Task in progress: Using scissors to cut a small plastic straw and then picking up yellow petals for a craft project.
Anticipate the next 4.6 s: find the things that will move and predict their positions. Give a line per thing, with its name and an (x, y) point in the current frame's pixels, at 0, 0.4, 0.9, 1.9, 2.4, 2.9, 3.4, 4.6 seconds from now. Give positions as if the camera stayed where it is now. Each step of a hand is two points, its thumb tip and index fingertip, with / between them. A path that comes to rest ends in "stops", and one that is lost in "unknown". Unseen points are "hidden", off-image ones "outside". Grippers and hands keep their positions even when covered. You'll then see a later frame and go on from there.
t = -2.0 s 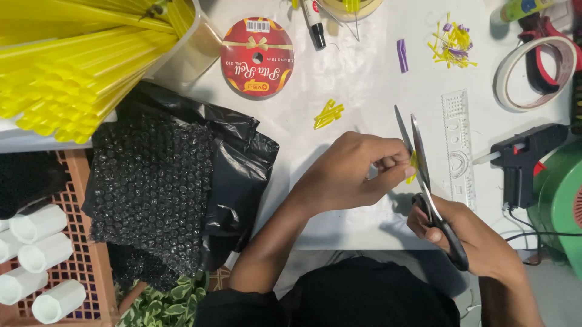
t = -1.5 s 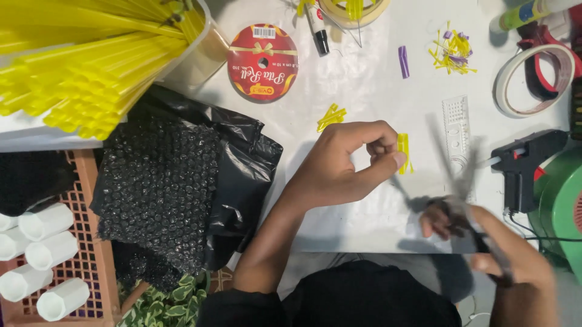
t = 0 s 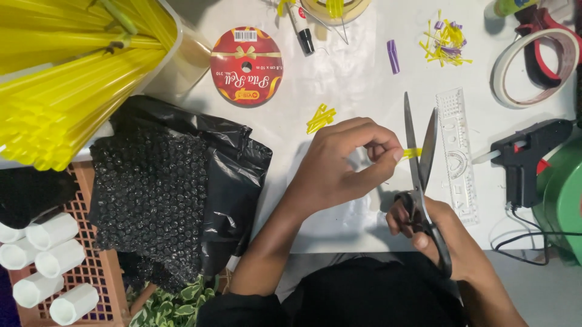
black-handled scissors: (419, 193) (419, 190) (418, 191) (431, 189) (438, 163) (420, 169) (426, 176) (418, 189)
short yellow straw piece: (411, 153) (411, 158) (410, 157) (389, 112) (365, 92) (331, 95) hidden hidden
left hand: (395, 153)/(396, 158) (396, 158)/(397, 165) (394, 159)/(396, 163) (373, 120)/(375, 124) (349, 104)/(353, 101) (321, 96)/(320, 98) (316, 115)/(315, 117) (346, 183)/(359, 166)
right hand: (418, 234)/(408, 229) (416, 230)/(410, 227) (412, 226)/(413, 231) (423, 232)/(407, 218) (417, 192)/(424, 193) (413, 199)/(436, 202) (410, 204)/(440, 216) (415, 223)/(439, 233)

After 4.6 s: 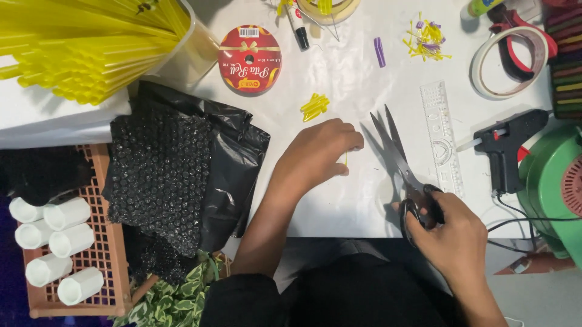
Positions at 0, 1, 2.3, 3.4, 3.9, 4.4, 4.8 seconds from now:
black-handled scissors: (408, 178) (421, 179) (412, 185) (436, 160) (429, 136) (464, 113) (469, 113)
short purple straw piece: (379, 52) (379, 52) hidden hidden (379, 114) (388, 124) (388, 109)
left hand: (340, 171)/(351, 154) (369, 115)/(370, 117) (387, 30)/(381, 21) (374, 66)/(388, 50) (382, 106)/(368, 102) (390, 122)/(388, 108) (385, 116)/(381, 119)
right hand: (406, 210)/(429, 219) (409, 208)/(432, 219) (419, 217)/(421, 216) (417, 182)/(429, 188) (407, 163)/(415, 163) (395, 144)/(415, 137) (391, 127)/(423, 124)

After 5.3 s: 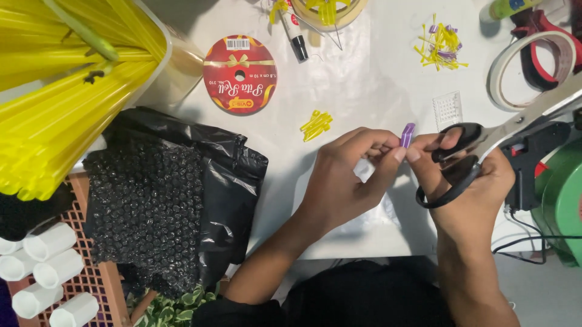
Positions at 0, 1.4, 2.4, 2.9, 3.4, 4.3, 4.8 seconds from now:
black-handled scissors: (496, 138) (423, 211) stops
short purple straw piece: (406, 138) (411, 156) (410, 159) (412, 160) (406, 162) (406, 174) (403, 174)
left hand: (400, 153)/(399, 151) (402, 174)/(400, 174) (401, 176)/(397, 180) (397, 177)/(394, 183) (399, 178)/(395, 182) (397, 177)/(392, 185) (394, 175)/(387, 184)
right hand: (411, 149)/(441, 149) (419, 263)/(404, 251) (416, 259)/(413, 260) (416, 256)/(415, 261) (413, 257)/(417, 260) stops

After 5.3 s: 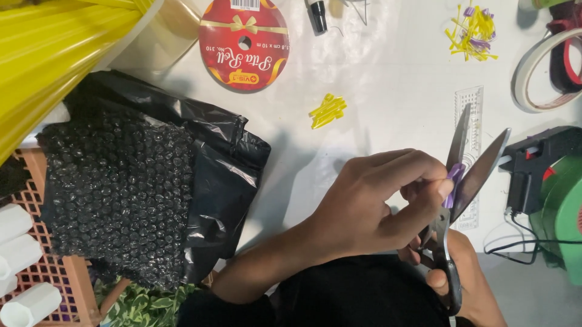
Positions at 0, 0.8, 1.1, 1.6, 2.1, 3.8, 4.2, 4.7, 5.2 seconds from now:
black-handled scissors: (443, 218) (442, 217) (441, 217) (439, 221) (434, 220) (558, 212) (562, 211) (561, 214) (499, 204)
short purple straw piece: (452, 184) (452, 183) (452, 183) (447, 168) (451, 166) (456, 170) (463, 176) (452, 174) (442, 162)
left hand: (445, 183)/(431, 196) (444, 183)/(431, 194) (443, 182)/(432, 194) (434, 174)/(430, 176) (436, 175)/(431, 176) (444, 180)/(442, 180) (448, 184)/(446, 180) (442, 181)/(440, 179) (430, 174)/(426, 172)
right hand: (437, 268)/(415, 268) (432, 265)/(421, 263) (430, 264)/(419, 259) (434, 280)/(409, 255) (431, 277)/(410, 261) (441, 178)/(496, 207) (439, 180)/(494, 201) (431, 185)/(491, 207) (442, 250)/(442, 224)

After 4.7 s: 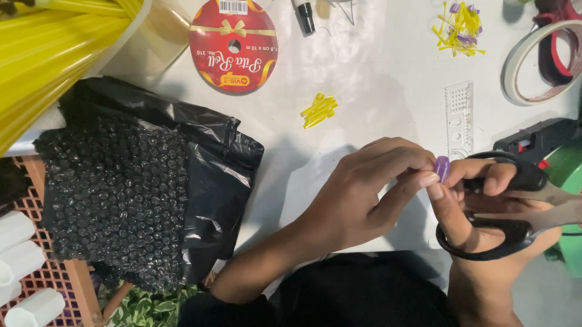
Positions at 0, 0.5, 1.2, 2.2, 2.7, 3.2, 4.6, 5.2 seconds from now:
black-handled scissors: (550, 206) (491, 198) (433, 215) (435, 210) stops
short purple straw piece: (441, 169) (429, 158) (437, 164) (439, 164) (438, 165) (435, 165) (430, 167) (430, 167)
left hand: (429, 176)/(428, 174) (417, 169)/(414, 168) (424, 173)/(418, 175) (427, 176)/(422, 176) (426, 177)/(419, 179) (424, 179)/(417, 183) stops
right hand: (423, 181)/(482, 201) (435, 245)/(437, 220) (429, 272)/(412, 256) (427, 262)/(413, 250) (428, 258)/(417, 250) (425, 257)/(420, 251) (425, 253)/(420, 250) (423, 253)/(421, 251)

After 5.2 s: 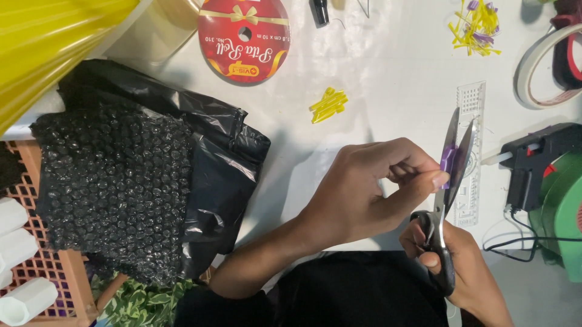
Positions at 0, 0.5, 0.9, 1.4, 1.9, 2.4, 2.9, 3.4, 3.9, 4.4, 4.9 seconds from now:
left hand: (439, 177)/(430, 186) (435, 172)/(427, 181) (436, 173)/(428, 181) (433, 170)/(428, 178) (432, 170)/(423, 180) (433, 173)/(425, 181) (435, 174)/(428, 181) (431, 168)/(424, 174) (436, 173)/(431, 185) stops
right hand: (431, 254)/(425, 251) (431, 266)/(415, 257) (434, 264)/(419, 255) (431, 259)/(420, 255) (431, 257)/(421, 252) (430, 256)/(421, 252) (428, 254)/(423, 253) (427, 257)/(422, 254) (436, 260)/(420, 251) (433, 256)/(422, 252) (431, 257)/(422, 251)

